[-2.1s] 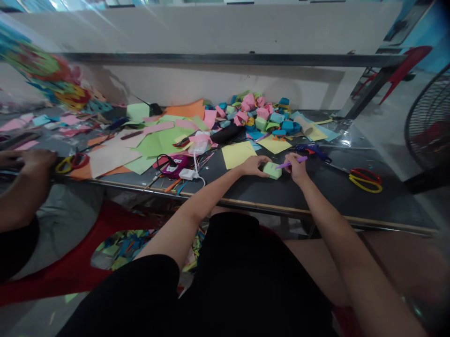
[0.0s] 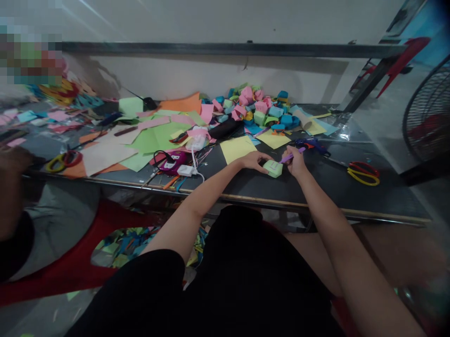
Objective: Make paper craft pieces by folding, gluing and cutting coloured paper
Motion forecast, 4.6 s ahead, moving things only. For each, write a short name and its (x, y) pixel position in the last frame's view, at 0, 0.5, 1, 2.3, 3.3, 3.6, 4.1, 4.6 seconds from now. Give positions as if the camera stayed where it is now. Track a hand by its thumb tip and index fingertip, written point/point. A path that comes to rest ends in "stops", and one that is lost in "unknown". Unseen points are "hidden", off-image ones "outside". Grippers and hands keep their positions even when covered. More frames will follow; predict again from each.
small folded light green paper box: (273, 168) (221, 97) (213, 127) stops
purple pen: (292, 155) (293, 158) (296, 158) (302, 157) (294, 152) stops
left hand: (268, 174)/(273, 164) (231, 117)/(215, 101) (269, 154)/(270, 138) (283, 169)/(283, 168) (277, 154)/(277, 152) (279, 154)/(276, 154) (279, 154)/(277, 161) (281, 158)/(280, 161)
right hand: (287, 142)/(292, 156) (293, 142)/(295, 156) (304, 138)/(297, 156) (310, 139)/(300, 156) (309, 135)/(296, 149) (303, 135)/(295, 150) (290, 143)/(287, 153) (291, 144)/(286, 150)

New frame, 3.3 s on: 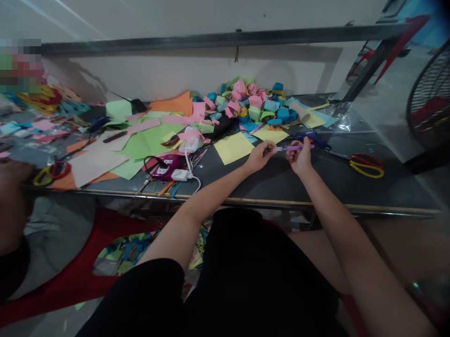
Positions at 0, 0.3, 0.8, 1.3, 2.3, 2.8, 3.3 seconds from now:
purple pen: (292, 148) (295, 148) (291, 151) (294, 151) (248, 133) (233, 126) (239, 137)
left hand: (275, 151)/(275, 148) (277, 151)/(274, 151) (277, 151)/(275, 158) (279, 155)/(278, 157) (240, 139)/(239, 142) (227, 135)/(228, 136) (236, 140)/(239, 136)
right hand: (308, 129)/(295, 144) (302, 129)/(293, 145) (288, 139)/(285, 150) (290, 140)/(285, 146) unknown

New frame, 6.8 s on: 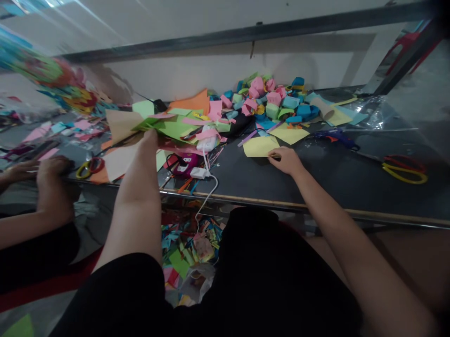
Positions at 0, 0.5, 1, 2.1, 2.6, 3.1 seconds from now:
pale yellow paper square: (261, 146) (260, 147) (261, 146) (262, 159) stops
bunch of green, yellow and orange sheets: (160, 124) (150, 100) (136, 66) (265, 139) (255, 132) (224, 83)
right hand: (269, 158)/(266, 157) (269, 158)/(266, 157) (268, 158)/(266, 157) (279, 140)/(288, 133) (279, 143)/(280, 141) (281, 144)/(280, 146)

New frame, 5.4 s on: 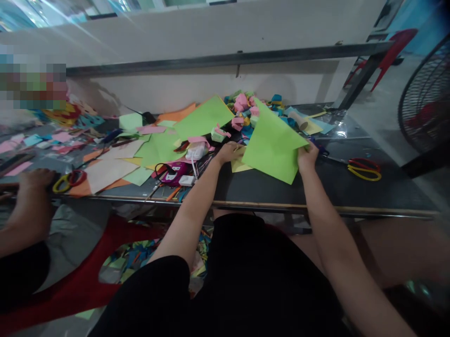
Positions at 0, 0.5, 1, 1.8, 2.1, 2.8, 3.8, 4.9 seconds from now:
pale yellow paper square: (241, 161) (244, 165) (224, 115) (263, 147) (264, 152) (262, 154) stops
large bright green paper sheet: (273, 145) hidden hidden (277, 136) (276, 144) (273, 131) (272, 135) (272, 141)
left hand: (248, 152)/(245, 146) (241, 158)/(238, 150) (217, 119)/(221, 122) (251, 144)/(247, 146) (253, 148)/(248, 143) (253, 154)/(250, 147) (251, 147)/(251, 155) (252, 149)/(252, 155)

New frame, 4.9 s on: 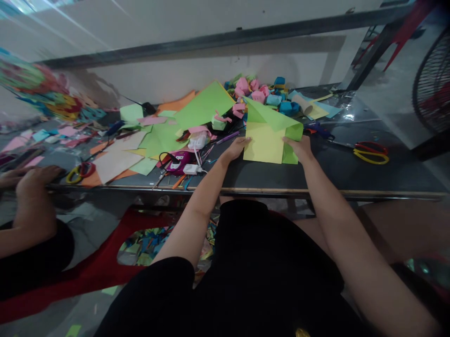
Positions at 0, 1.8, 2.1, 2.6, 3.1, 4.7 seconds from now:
pale yellow paper square: (265, 143) (254, 156) (232, 146) (253, 151) (266, 139) (262, 136)
large bright green paper sheet: (274, 127) (271, 138) (257, 147) (282, 160) (285, 151) (287, 151)
left hand: (254, 137)/(254, 143) (249, 141)/(241, 142) (247, 123)/(241, 122) (269, 132)/(269, 125) (255, 126)/(252, 126) (247, 114)/(234, 129)
right hand: (280, 138)/(286, 136) (287, 138)/(290, 144) (318, 122)/(312, 133) (268, 137)/(285, 132) unknown

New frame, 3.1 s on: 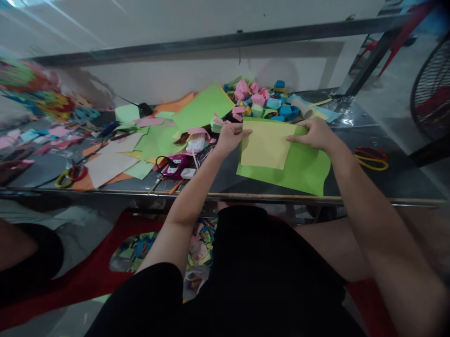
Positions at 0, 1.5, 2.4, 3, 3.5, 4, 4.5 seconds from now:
pale yellow paper square: (266, 144) (263, 142) (251, 147) (248, 156) (251, 162) (232, 154) (220, 153)
large bright green paper sheet: (285, 156) (288, 157) (273, 154) (276, 164) (275, 166) (282, 163) (289, 148)
left hand: (255, 130)/(252, 130) (247, 118)/(234, 133) (237, 131)/(231, 141) (237, 146)/(235, 152) (246, 152)/(250, 151) (233, 156)/(231, 144) (261, 147)/(246, 130)

